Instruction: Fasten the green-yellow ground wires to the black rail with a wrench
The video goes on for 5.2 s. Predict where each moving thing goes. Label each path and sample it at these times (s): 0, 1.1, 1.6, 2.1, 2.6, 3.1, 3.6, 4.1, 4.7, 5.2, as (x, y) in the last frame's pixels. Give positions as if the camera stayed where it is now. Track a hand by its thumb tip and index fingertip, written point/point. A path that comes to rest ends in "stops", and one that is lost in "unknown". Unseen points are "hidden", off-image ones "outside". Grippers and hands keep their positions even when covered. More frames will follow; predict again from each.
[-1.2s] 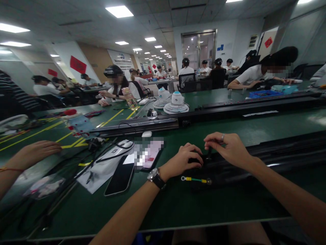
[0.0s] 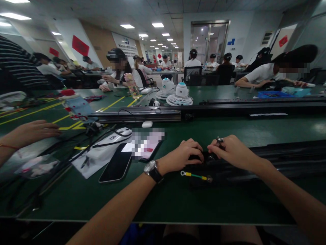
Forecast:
small silver wrench: (218, 143) (226, 160) (226, 163) (228, 162) (230, 159) (230, 162) (231, 165) (230, 162) (229, 159) (229, 160)
left hand: (203, 164)/(205, 164) (203, 166)/(205, 163) (203, 165)/(206, 163) (203, 164)/(205, 163) (203, 164)/(206, 163) (203, 165)/(205, 163) (203, 164)/(207, 163) (204, 165)/(206, 163) (204, 164)/(207, 163) (205, 164)/(210, 159)
right hand: (210, 147)/(214, 157) (211, 170)/(216, 177) (211, 172)/(220, 179) (212, 175)/(219, 177) (213, 172)/(214, 171) (215, 173)/(215, 174) (215, 183)/(219, 180) (218, 183)/(217, 179) (218, 181)/(216, 177) (218, 181)/(216, 177)

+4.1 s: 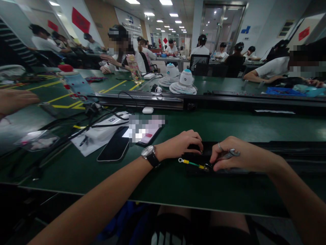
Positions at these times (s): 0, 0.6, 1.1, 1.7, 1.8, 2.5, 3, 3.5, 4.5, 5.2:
small silver wrench: (229, 154) (227, 151) (227, 151) (227, 150) (227, 150) (227, 151) (228, 151) (224, 146) (221, 142) (220, 143)
left hand: (201, 154)/(203, 153) (201, 154)/(204, 153) (201, 154)/(207, 150) (203, 155)/(210, 142) (202, 155)/(210, 142) (202, 154)/(209, 145) (201, 154)/(209, 145) (201, 152)/(208, 142) (202, 154)/(208, 144) (203, 154)/(207, 145)
right hand: (214, 173)/(213, 169) (214, 170)/(212, 166) (214, 170)/(212, 167) (215, 169)/(212, 164) (215, 169)/(212, 165) (216, 168)/(213, 165) (217, 167)/(213, 162) (216, 163)/(212, 159) (209, 156)/(212, 160) (208, 156)/(210, 159)

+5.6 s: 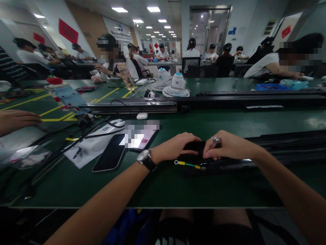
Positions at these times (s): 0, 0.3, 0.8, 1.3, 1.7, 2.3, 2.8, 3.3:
right hand: (204, 158)/(206, 161) (206, 160)/(206, 162) (205, 157)/(206, 160) (209, 157)/(206, 161) (212, 160)/(208, 164) (212, 159)/(210, 163) (211, 159)/(209, 162) (212, 157)/(211, 154)

